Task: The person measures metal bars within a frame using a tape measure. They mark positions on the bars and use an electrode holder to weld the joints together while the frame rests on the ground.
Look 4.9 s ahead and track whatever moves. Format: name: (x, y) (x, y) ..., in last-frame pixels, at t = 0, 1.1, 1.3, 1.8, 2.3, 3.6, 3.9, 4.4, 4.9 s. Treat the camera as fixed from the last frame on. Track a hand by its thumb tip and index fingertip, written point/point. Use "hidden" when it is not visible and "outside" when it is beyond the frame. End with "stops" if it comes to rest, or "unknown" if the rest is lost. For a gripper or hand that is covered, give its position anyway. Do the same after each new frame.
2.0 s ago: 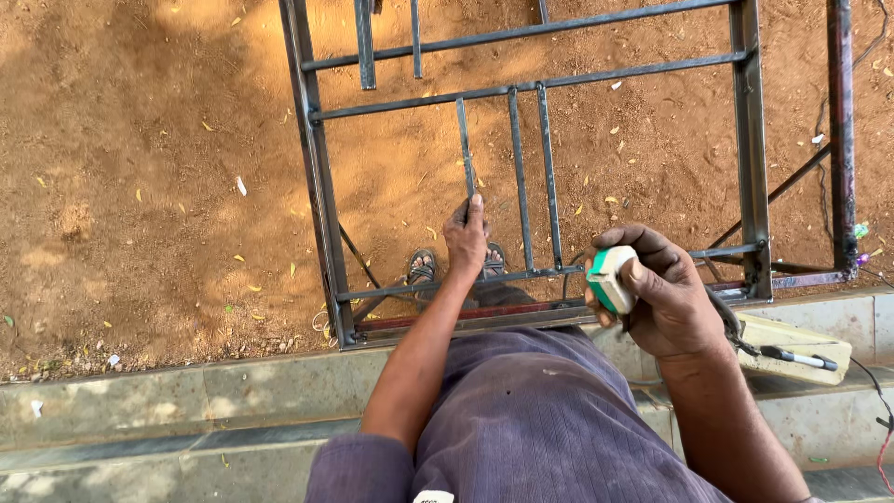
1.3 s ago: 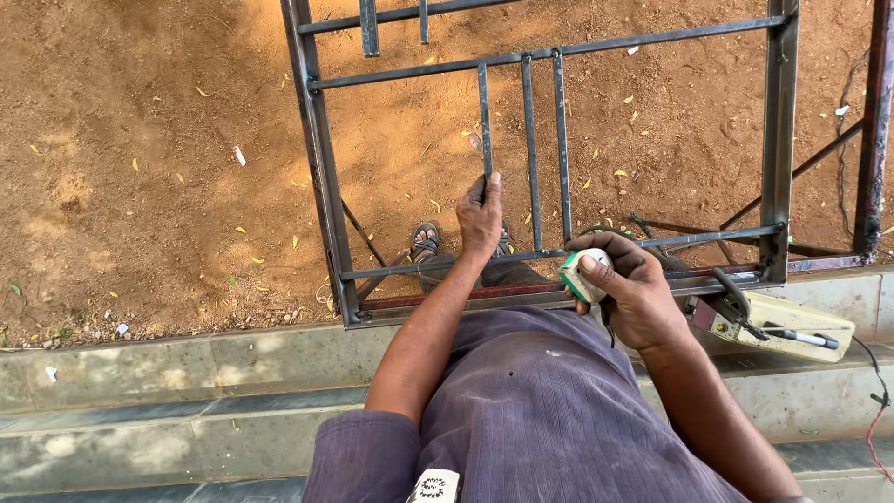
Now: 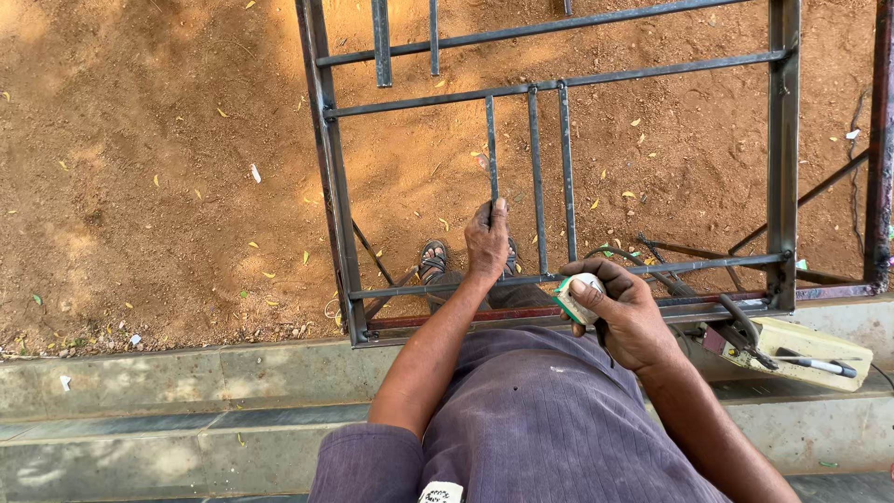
white and green tape measure: (580, 298) (581, 296) (582, 296) (585, 299) (553, 317) (481, 316) stops
left hand: (502, 202)/(508, 216) (500, 204)/(507, 215) (500, 205)/(508, 213) (501, 205)/(506, 222) (499, 203)/(503, 222) (503, 202)/(503, 217) (503, 199)/(503, 215) (502, 197)/(501, 212) (500, 181)/(509, 205)
right hand: (578, 281)/(566, 272) (580, 282)/(571, 269) (581, 281)/(571, 271) (584, 284)/(574, 273) (541, 294)/(543, 295) (499, 282)/(499, 279) (502, 282)/(502, 284) (503, 281)/(502, 277) (498, 279)/(501, 273)

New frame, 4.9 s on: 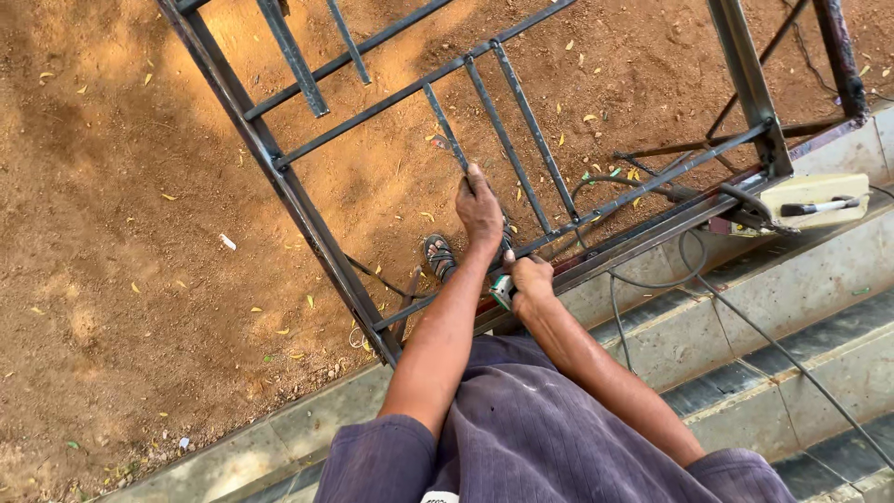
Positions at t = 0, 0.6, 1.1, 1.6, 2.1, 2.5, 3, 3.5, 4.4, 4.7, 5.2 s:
white and green tape measure: (503, 291) (500, 288) (520, 293) (461, 82) (469, 73) (471, 72) hidden hidden (516, 160) (526, 141) (588, 35)
left hand: (472, 161)/(489, 180) (473, 161)/(488, 185) (473, 161)/(487, 179) (464, 145)/(475, 154) (466, 149)/(476, 156) (463, 144)/(476, 162) (464, 145)/(478, 163) (462, 146)/(479, 160) (492, 165)/(494, 176) (518, 151)/(518, 165) (473, 176)/(452, 175)
right hand: (505, 254)/(505, 247) (510, 255)/(510, 253) (511, 249)/(507, 252) (453, 92)/(451, 84) (427, 94)/(433, 85) (427, 97)/(431, 93) (434, 76)/(444, 81) (434, 71)/(444, 80) (509, 178)/(495, 149) (525, 163)/(503, 124) (572, 51)/(564, 49)

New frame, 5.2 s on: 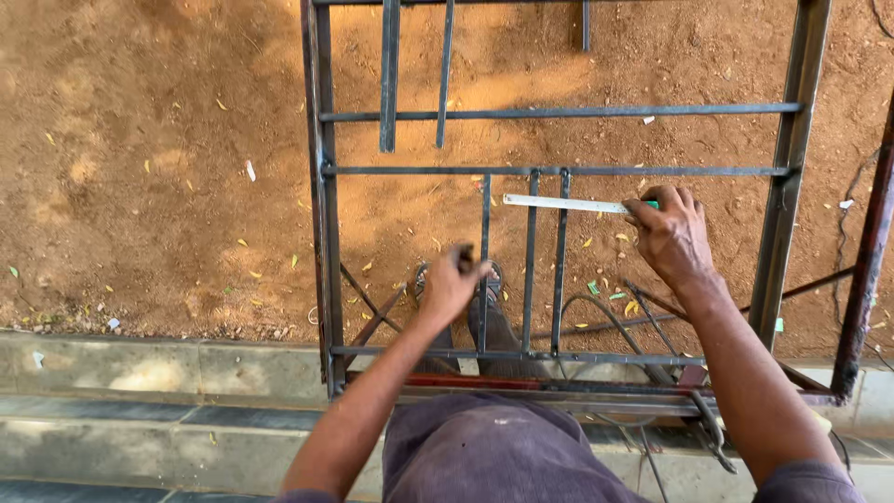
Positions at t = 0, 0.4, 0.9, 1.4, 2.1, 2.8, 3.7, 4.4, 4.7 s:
white and green tape measure: (648, 210) (634, 194) (633, 190) (609, 200) (556, 181) stops
short thin steel bar: (446, 70) (446, 70) (446, 70) (446, 70) (446, 70) (446, 70) (446, 70) (445, 24) (451, 52)
left hand: (489, 264)/(473, 249) (488, 333)/(471, 321) (491, 355)/(481, 337) (491, 356)/(479, 333) (490, 355)/(473, 321) (490, 353)/(468, 316) (490, 353)/(474, 320) stops
right hand: (628, 212)/(623, 205) (621, 202)/(613, 197) (620, 197)/(613, 192) (594, 207)/(600, 182) (555, 186)/(554, 165) (568, 223)/(575, 210) (490, 165)/(485, 169) (429, 92)/(476, 67) (449, 89)/(463, 71)

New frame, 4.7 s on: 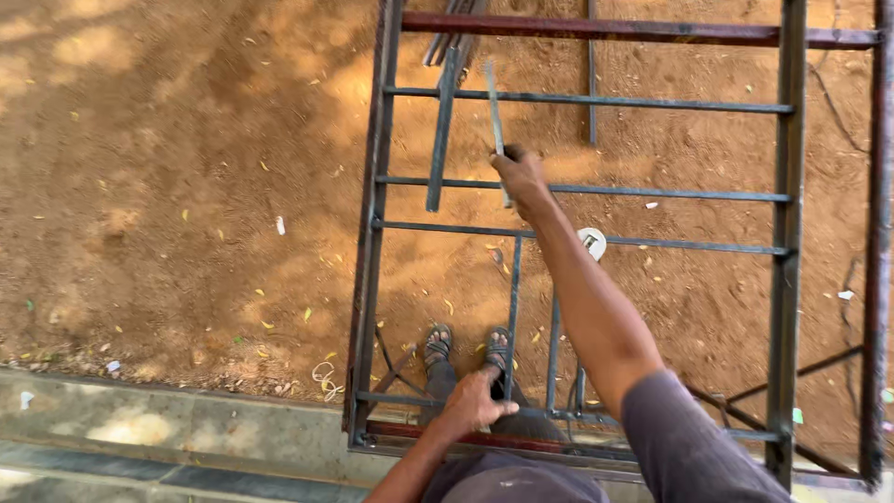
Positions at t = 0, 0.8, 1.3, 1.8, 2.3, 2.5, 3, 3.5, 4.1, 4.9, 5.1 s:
short thin steel bar: (497, 133) (558, 298) (559, 300) (559, 303) (562, 309) (558, 308) (557, 307) (552, 314) (537, 318) (534, 314) (541, 320)
right hand: (489, 162)/(500, 149) (572, 338)/(573, 307) (571, 339)/(573, 309) (567, 342)/(571, 312) (567, 345)/(575, 315) (564, 343)/(571, 315) (561, 341)/(568, 311) (558, 343)/(564, 318) (537, 314)/(524, 309) (532, 314)/(526, 302) (540, 329)/(539, 314)

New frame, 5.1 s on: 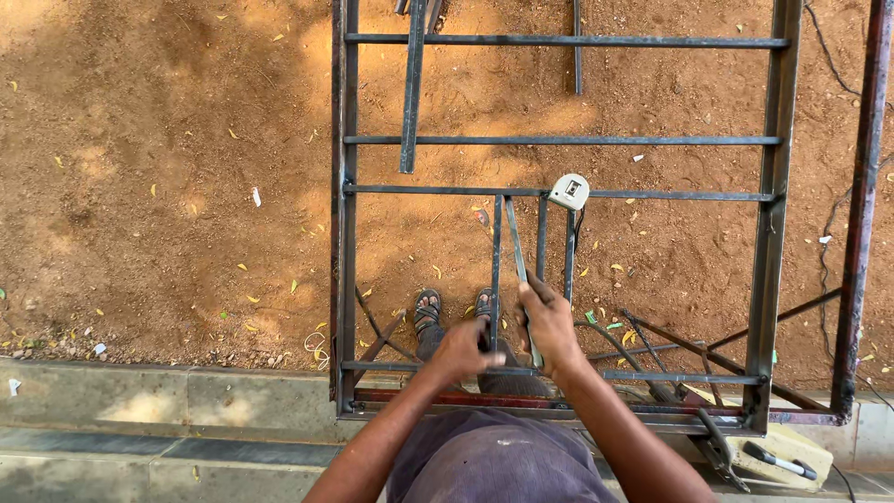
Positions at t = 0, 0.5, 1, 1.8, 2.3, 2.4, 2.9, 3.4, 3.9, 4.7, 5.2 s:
short thin steel bar: (522, 279) (535, 276) (533, 278) (538, 275) (542, 271) (545, 270) (566, 264) (548, 208) (496, 57) (478, 83) (478, 83)
left hand: (503, 365)/(492, 342) (505, 206)/(505, 199) (510, 232)/(500, 199) (505, 229)/(500, 202) (505, 230)/(501, 199) (506, 233)/(501, 201) (504, 203)/(504, 203) (500, 198)/(502, 203) (500, 196)/(499, 205) (484, 205)/(495, 210) (254, 325)/(262, 321)
right hand: (524, 289)/(523, 274) (536, 311)/(548, 278) (536, 319)/(547, 285) (546, 316)/(552, 279) (550, 311)/(558, 277) (551, 309)/(559, 278) (567, 305)/(581, 276) (552, 256)/(564, 235) (494, 108)/(506, 85) (589, 197)/(591, 178) (388, 308)/(384, 316)

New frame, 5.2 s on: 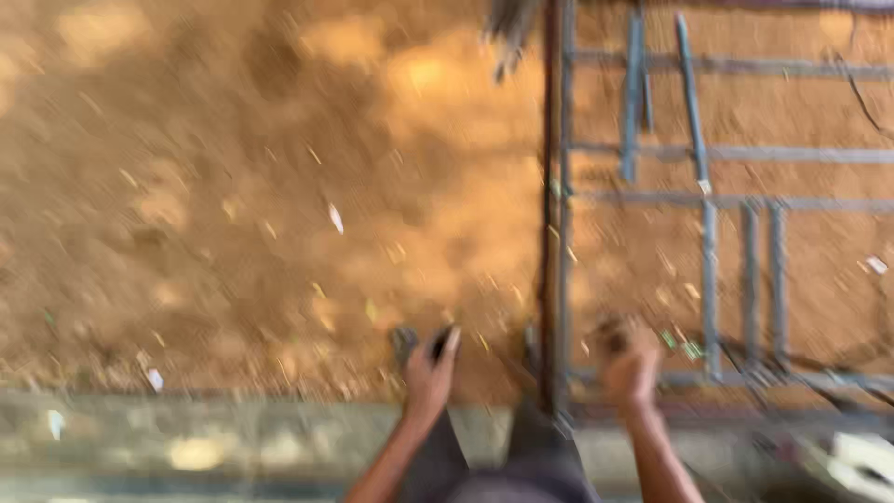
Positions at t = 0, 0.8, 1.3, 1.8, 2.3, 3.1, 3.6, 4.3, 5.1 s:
white and green tape measure: (556, 188) (556, 188) (553, 185) (498, 251) (470, 271) (395, 289) (405, 372) (625, 480) (705, 489)
left hand: (453, 337)/(450, 334) (472, 300)/(441, 281) unknown
right hand: (616, 315)/(598, 325) (500, 212)/(516, 203) (541, 186)/(556, 165) (501, 242)/(518, 232) (457, 263)/(475, 261) (378, 279)/(387, 277) (401, 372)/(419, 358) (627, 481)/(624, 468) (703, 490)/(709, 484)

